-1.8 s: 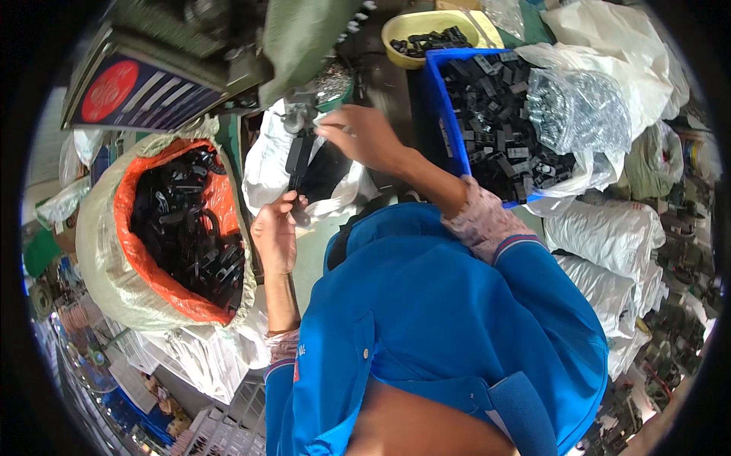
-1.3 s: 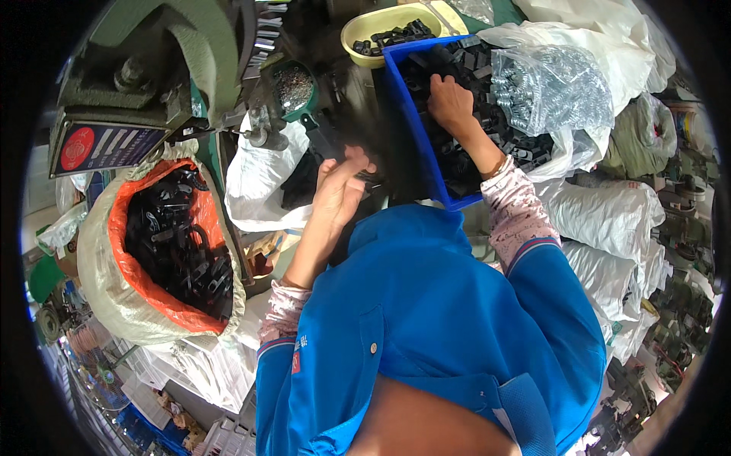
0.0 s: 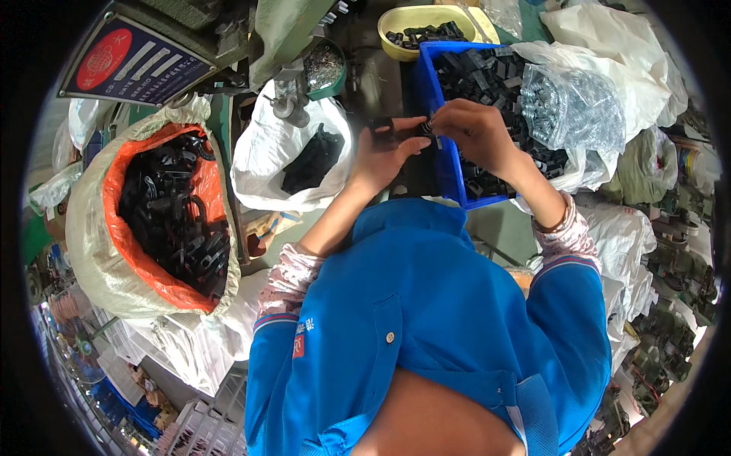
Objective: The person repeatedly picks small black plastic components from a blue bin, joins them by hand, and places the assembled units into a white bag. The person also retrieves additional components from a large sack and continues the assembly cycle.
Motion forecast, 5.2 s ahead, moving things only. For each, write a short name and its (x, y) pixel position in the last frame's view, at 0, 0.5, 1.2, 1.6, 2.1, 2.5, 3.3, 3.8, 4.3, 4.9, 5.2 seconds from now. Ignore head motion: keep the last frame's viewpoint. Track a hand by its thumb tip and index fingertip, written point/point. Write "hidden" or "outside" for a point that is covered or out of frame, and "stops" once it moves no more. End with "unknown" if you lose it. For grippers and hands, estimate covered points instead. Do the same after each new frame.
curved black plastic handle: (383, 137) (334, 163) (304, 195) (289, 177) (334, 190) (348, 192) (359, 177) (352, 148) (341, 161) (323, 131) (302, 156)
small black rectangular housing: (419, 130) (375, 131) (344, 145) (359, 127) (360, 119) (353, 137) (361, 141) (364, 123) (344, 144) (332, 116) (314, 135)
small metal spring: (429, 125) (364, 123) (353, 131) (347, 135) (355, 130) (352, 153) hidden hidden hidden hidden hidden
small black plastic clip: hidden hidden hidden hidden hidden hidden hidden hidden hidden (365, 75) (346, 96)
left hand: (423, 142)/(423, 121) (373, 136)/(364, 118) (328, 158)/(326, 151) (336, 167)/(316, 149) (331, 180)/(331, 170) (355, 186)/(348, 159) (366, 166)/(360, 148) (359, 142)/(349, 150) (349, 154)/(338, 170) (337, 129)/(323, 143) (321, 150)/(308, 158)
right hand: (442, 131)/(434, 124) (394, 127)/(388, 115) (360, 142)/(352, 132) (374, 124)/(362, 118) (379, 99)/(365, 100) (361, 119)/(353, 117) (367, 130)/(362, 129) (390, 89)/(376, 89) (443, 38)/(445, 33) (367, 78)/(360, 70) (343, 101)/(338, 91)

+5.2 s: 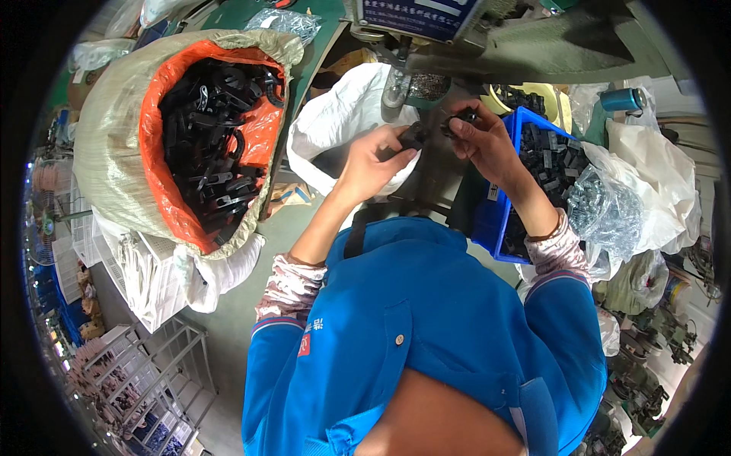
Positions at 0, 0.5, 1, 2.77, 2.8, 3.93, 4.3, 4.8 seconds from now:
curved black plastic handle: (392, 149) (376, 137) (374, 123) (369, 91) (368, 91) hidden hidden hidden
small black rectangular housing: (412, 137) (398, 124) (390, 112) (393, 88) (391, 87) hidden hidden hidden
small black plastic clip: (459, 121) (435, 119) (417, 113) (418, 92) (417, 92) hidden hidden hidden
curved black plastic handle: hidden hidden hidden hidden hidden (240, 142) (237, 129) (279, 148)
left hand: (412, 153)/(396, 154) (392, 143)/(388, 134) (378, 129)/(384, 106) (378, 102)/(371, 90) (377, 102)/(371, 90) (243, 160)/(236, 147) (236, 154)/(232, 141) (272, 160)/(283, 145)
right hand: (456, 124)/(452, 113) (433, 125)/(428, 110) (415, 125)/(412, 104) (445, 87)/(446, 75) (444, 88)/(445, 77) (443, 81)/(440, 79) (414, 77)/(413, 76) (389, 133)/(389, 116)

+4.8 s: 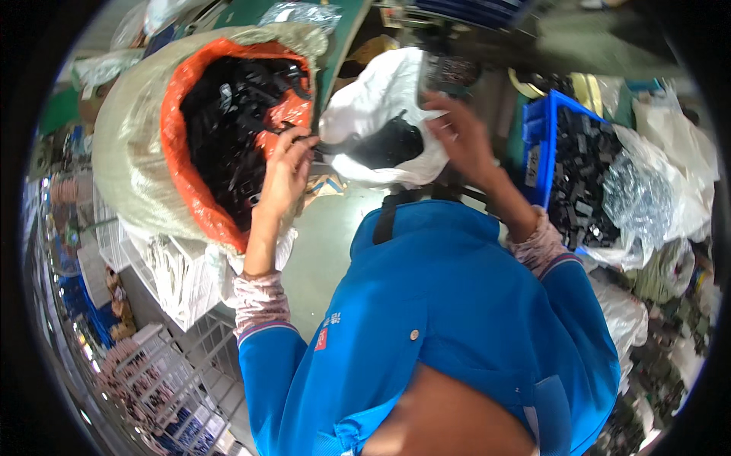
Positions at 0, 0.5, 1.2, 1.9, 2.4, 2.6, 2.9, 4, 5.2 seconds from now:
curved black plastic handle: (311, 142) (475, 145) (542, 169) (561, 175) (555, 167) (552, 163) (548, 158) (412, 165) (410, 160)
small black rectangular housing: hidden hidden hidden hidden hidden (570, 177) (566, 169) (444, 133) (451, 149)
small metal spring: hidden hidden hidden (593, 209) (591, 206) (591, 219) (588, 202) (441, 150) hidden
left hand: (304, 156)/(315, 140) (484, 146)/(481, 132) (541, 182)/(548, 170) (563, 194)/(566, 183) (555, 179)/(567, 179) (555, 171)/(565, 169) (567, 159)/(566, 153) (430, 143)/(426, 136) (440, 165)/(434, 162)
right hand: (425, 122)/(424, 105) (495, 191)/(494, 178) (562, 165)/(560, 163) (600, 215)/(597, 211) (597, 212)/(594, 209) (596, 223)/(594, 220) (594, 208)/(590, 205) (447, 160)/(436, 109) (463, 149)/(452, 132)

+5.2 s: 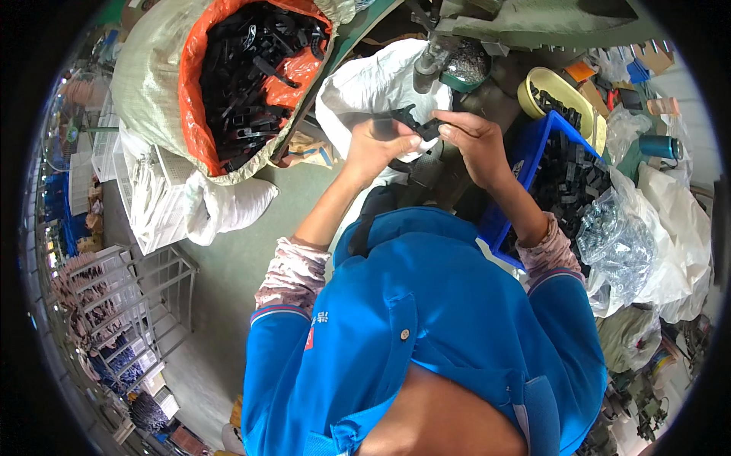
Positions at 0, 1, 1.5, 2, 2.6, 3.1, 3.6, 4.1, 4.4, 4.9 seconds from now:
curved black plastic handle: (388, 128) (420, 160) (431, 145) (425, 141) (422, 137) (442, 128) (409, 98) (394, 86) (392, 81) (398, 66)
small black rectangular housing: (431, 129) (454, 122) (453, 128) (444, 131) (438, 128) (454, 90) (423, 77) (418, 78) (416, 73) (415, 61)
small black plastic clip: hidden hidden hidden hidden hidden (474, 99) (471, 82) (452, 79) (448, 75) (440, 62)
left hand: (415, 140)/(411, 137) (431, 157)/(441, 139) (447, 148)/(445, 132) (439, 139)/(424, 142) (436, 133)/(422, 138) (451, 91)/(443, 100) (421, 97)/(407, 100) (411, 96)/(400, 91) (399, 89)/(391, 81) (396, 73)/(380, 62)
right hand: (442, 131)/(437, 114) (467, 115)/(460, 107) (466, 134)/(460, 128) (553, 82)/(551, 81) (560, 98)/(560, 99) (483, 97)/(471, 90) (462, 93)/(461, 76) (463, 94)/(458, 70) (454, 88)/(452, 67) (438, 77)/(441, 51)

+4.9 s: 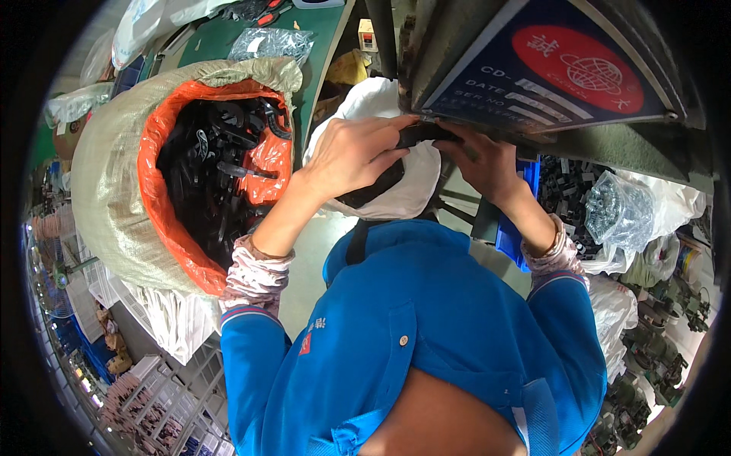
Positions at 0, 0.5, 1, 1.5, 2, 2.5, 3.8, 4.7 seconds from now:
curved black plastic handle: (394, 148) (400, 134) (389, 130) (385, 130) (414, 125) hidden hidden hidden
small black rectangular housing: (410, 136) (414, 126) (414, 123) (411, 122) (432, 120) hidden hidden hidden
small black plastic clip: (437, 132) (439, 127) (443, 121) (440, 124) (458, 122) hidden hidden hidden
curved black plastic handle: hidden hidden hidden hidden hidden (201, 162) (432, 190) (508, 181)
left hand: (394, 155)/(374, 150) (404, 141)/(390, 130) (399, 142)/(394, 129) (396, 140)/(392, 127) (407, 145)/(409, 131) (195, 172)/(191, 163) (465, 186)/(455, 191) (531, 196)/(532, 186)
right hand: (439, 147)/(437, 121) (437, 138)/(438, 117) (439, 128)/(438, 110) (446, 98)/(442, 85) (462, 102)/(459, 87) (450, 114)/(444, 106) (556, 172)/(562, 172) (577, 203)/(581, 195)

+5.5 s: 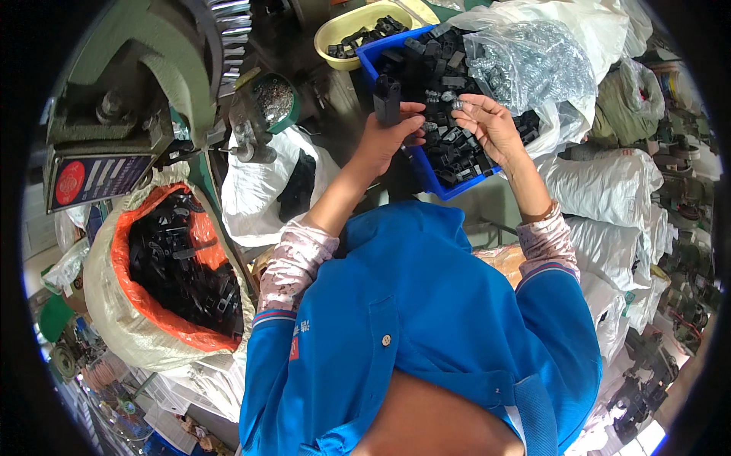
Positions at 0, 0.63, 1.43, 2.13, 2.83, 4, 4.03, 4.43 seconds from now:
curved black plastic handle: (389, 111) (407, 110) (408, 111) (401, 113) (398, 110) (262, 196) stops
small black rectangular housing: (411, 128) (427, 137) (428, 141) (422, 142) (417, 139) (297, 185) (297, 188) (297, 199)
small metal spring: (457, 105) (444, 118) (437, 123) (434, 123) (429, 122) (280, 185) (280, 188) (280, 193)
left hand: (421, 120)/(423, 109) (435, 114)/(435, 120) (433, 114)/(433, 126) (428, 117)/(429, 128) (420, 116)/(420, 125) (285, 179)/(291, 164) (284, 181)/(292, 164) (293, 188)/(293, 172)
right hand: (466, 104)/(461, 98) (450, 123)/(445, 111) (443, 122)/(439, 120) (457, 129)/(443, 116) (459, 118)/(451, 103) (316, 179)/(308, 184) (315, 182)/(308, 186) (301, 204)/(259, 183)

